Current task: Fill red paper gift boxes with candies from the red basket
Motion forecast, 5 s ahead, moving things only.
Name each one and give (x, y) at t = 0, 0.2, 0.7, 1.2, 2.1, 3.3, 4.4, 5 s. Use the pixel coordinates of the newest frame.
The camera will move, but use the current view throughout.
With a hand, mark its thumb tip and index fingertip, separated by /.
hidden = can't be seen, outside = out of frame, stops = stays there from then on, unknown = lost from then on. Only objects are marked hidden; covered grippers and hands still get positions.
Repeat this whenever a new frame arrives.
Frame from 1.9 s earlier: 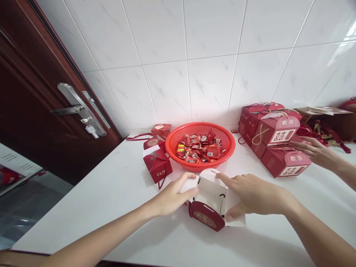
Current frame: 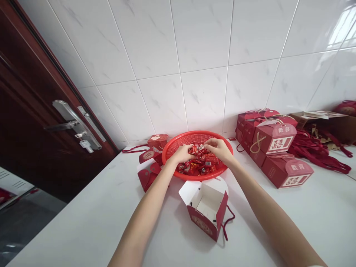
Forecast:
red paper gift box with cord handle: (206, 208) (206, 208) (206, 208) (212, 202) (208, 202) (201, 200) stops
left hand: (196, 157)/(196, 153) (196, 150)/(197, 142) (208, 167)/(211, 167) (211, 217)/(209, 213) (203, 225)/(218, 208) unknown
right hand: (204, 145)/(204, 147) (204, 144)/(205, 142) (205, 146)/(205, 144) (203, 147)/(204, 147) (214, 191)/(204, 154) (202, 151)/(201, 150) (203, 151)/(202, 148) (201, 149)/(203, 145)

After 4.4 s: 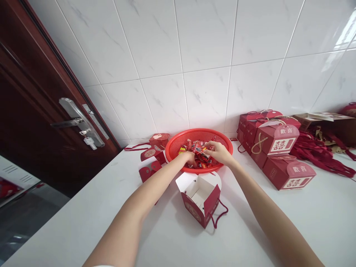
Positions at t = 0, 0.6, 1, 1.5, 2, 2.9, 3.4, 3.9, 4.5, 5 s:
handful of red wrapped candies: hidden (202, 148) (204, 147) (211, 140) (216, 137) stops
left hand: (197, 169)/(198, 161) (201, 153)/(204, 144) (192, 151)/(200, 144) (202, 172)/(210, 164) (200, 155)/(206, 150) (214, 167)/(216, 163) (205, 163)/(205, 161) unknown
right hand: (204, 150)/(203, 148) (202, 148)/(204, 145) (205, 147)/(207, 146) (209, 141)/(215, 142) (216, 140)/(219, 139) (217, 141)/(219, 138) (216, 139)/(220, 137) (217, 138)/(220, 136) (217, 136)/(222, 137) (213, 135)/(217, 137)

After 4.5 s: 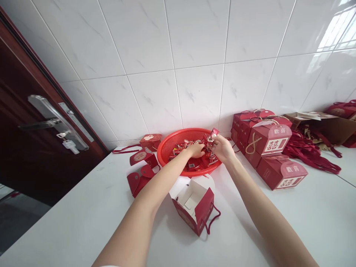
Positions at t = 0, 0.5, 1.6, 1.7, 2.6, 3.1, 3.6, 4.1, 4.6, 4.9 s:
handful of red wrapped candies: (212, 138) (211, 138) (212, 141) (213, 141) (214, 140) (213, 139) (209, 140) (201, 147) stops
orange-red wrapped candy: hidden hidden hidden hidden hidden hidden (193, 142) (190, 146) (191, 148) (192, 151)
left hand: (202, 154)/(205, 152) (196, 140)/(202, 137) (194, 146)/(198, 144) (193, 144)/(197, 142) (202, 161)/(206, 158) (201, 155)/(199, 154) (197, 134)/(195, 137) (191, 148)/(189, 144) (191, 151)/(193, 148) (193, 155)/(196, 151)
right hand: (211, 138)/(216, 138) (207, 136)/(211, 138) (209, 136)/(215, 139) (210, 136)/(215, 139) (212, 135)/(216, 138) (211, 135)/(216, 138) (207, 136)/(211, 138) (196, 144)/(202, 145) (194, 152)/(196, 148) (196, 152)/(199, 150)

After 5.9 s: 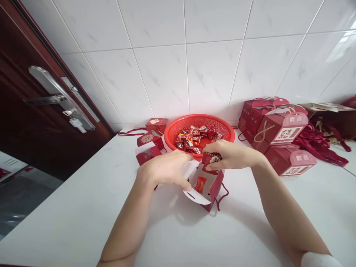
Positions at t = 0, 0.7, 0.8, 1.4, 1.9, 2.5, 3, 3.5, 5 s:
red paper gift box with cord handle: (204, 187) (204, 192) (204, 192) (204, 189) (204, 197) (199, 186) (199, 189) (198, 189) (223, 169)
handful of red wrapped candies: (211, 160) (207, 167) (205, 174) (202, 189) hidden hidden hidden hidden hidden
left hand: (191, 189)/(192, 169) (190, 190)/(200, 165) (191, 190)/(198, 168) (189, 191)/(202, 164) (200, 212)/(208, 184) (196, 188)/(195, 171) (197, 189)/(200, 175) (196, 191)/(196, 175) (232, 161)/(227, 132)
right hand: (208, 168)/(216, 163) (203, 177)/(197, 176) (202, 183)/(197, 180) (219, 175)/(215, 169) (218, 185)/(223, 178) (219, 190)/(218, 188) (218, 187)/(213, 185) (222, 199)/(221, 201) (227, 144)/(226, 132)

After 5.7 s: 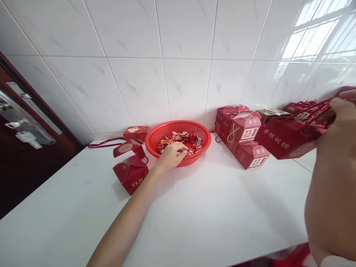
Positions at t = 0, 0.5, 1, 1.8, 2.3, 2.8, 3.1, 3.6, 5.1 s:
red paper gift box with cord handle: (289, 136) (302, 100) (302, 100) hidden hidden hidden hidden hidden hidden
red paper gift box with cord handle: (131, 174) (131, 174) (131, 174) (129, 175) (167, 196) (179, 190) (176, 191) (178, 197) (185, 185)
left hand: (187, 151)/(188, 151) (187, 152)/(188, 154) (187, 152)/(189, 155) (130, 162)/(129, 164) (171, 177)/(174, 178) (178, 171)/(175, 178) (159, 191)/(170, 173) (162, 208)/(165, 182) (171, 198)/(168, 179)
right hand: (328, 101)/(341, 103) (266, 128)/(270, 126) (262, 120)/(263, 120) (181, 194)/(174, 197) (170, 192)/(166, 187) (187, 179)/(187, 176) (190, 178)/(195, 179) (183, 169)/(196, 182) (203, 191)/(194, 168)

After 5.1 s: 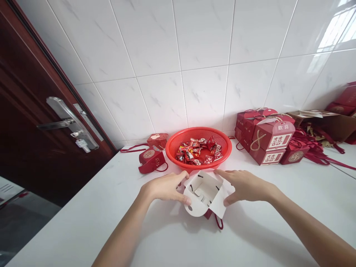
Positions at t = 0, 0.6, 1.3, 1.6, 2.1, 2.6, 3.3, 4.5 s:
red paper gift box with cord handle: (206, 194) (202, 187) stops
bunch of pink and red wrapped candies: hidden (205, 139) (199, 138) (202, 138) (206, 136) (206, 137) (217, 133) (219, 133)
left hand: (191, 206)/(187, 186) (206, 147)/(207, 140) (201, 133)/(201, 131) (205, 131)/(203, 134) (203, 137)/(208, 135) (203, 135)/(205, 131) (209, 156)/(214, 153) (214, 152)/(216, 148)
right hand: (225, 203)/(214, 176) (211, 125)/(212, 129) (206, 135)/(207, 136) (200, 142)/(203, 138) (206, 139)/(208, 137) (208, 134)/(210, 135) (213, 129)/(215, 129) (216, 125)/(217, 128)

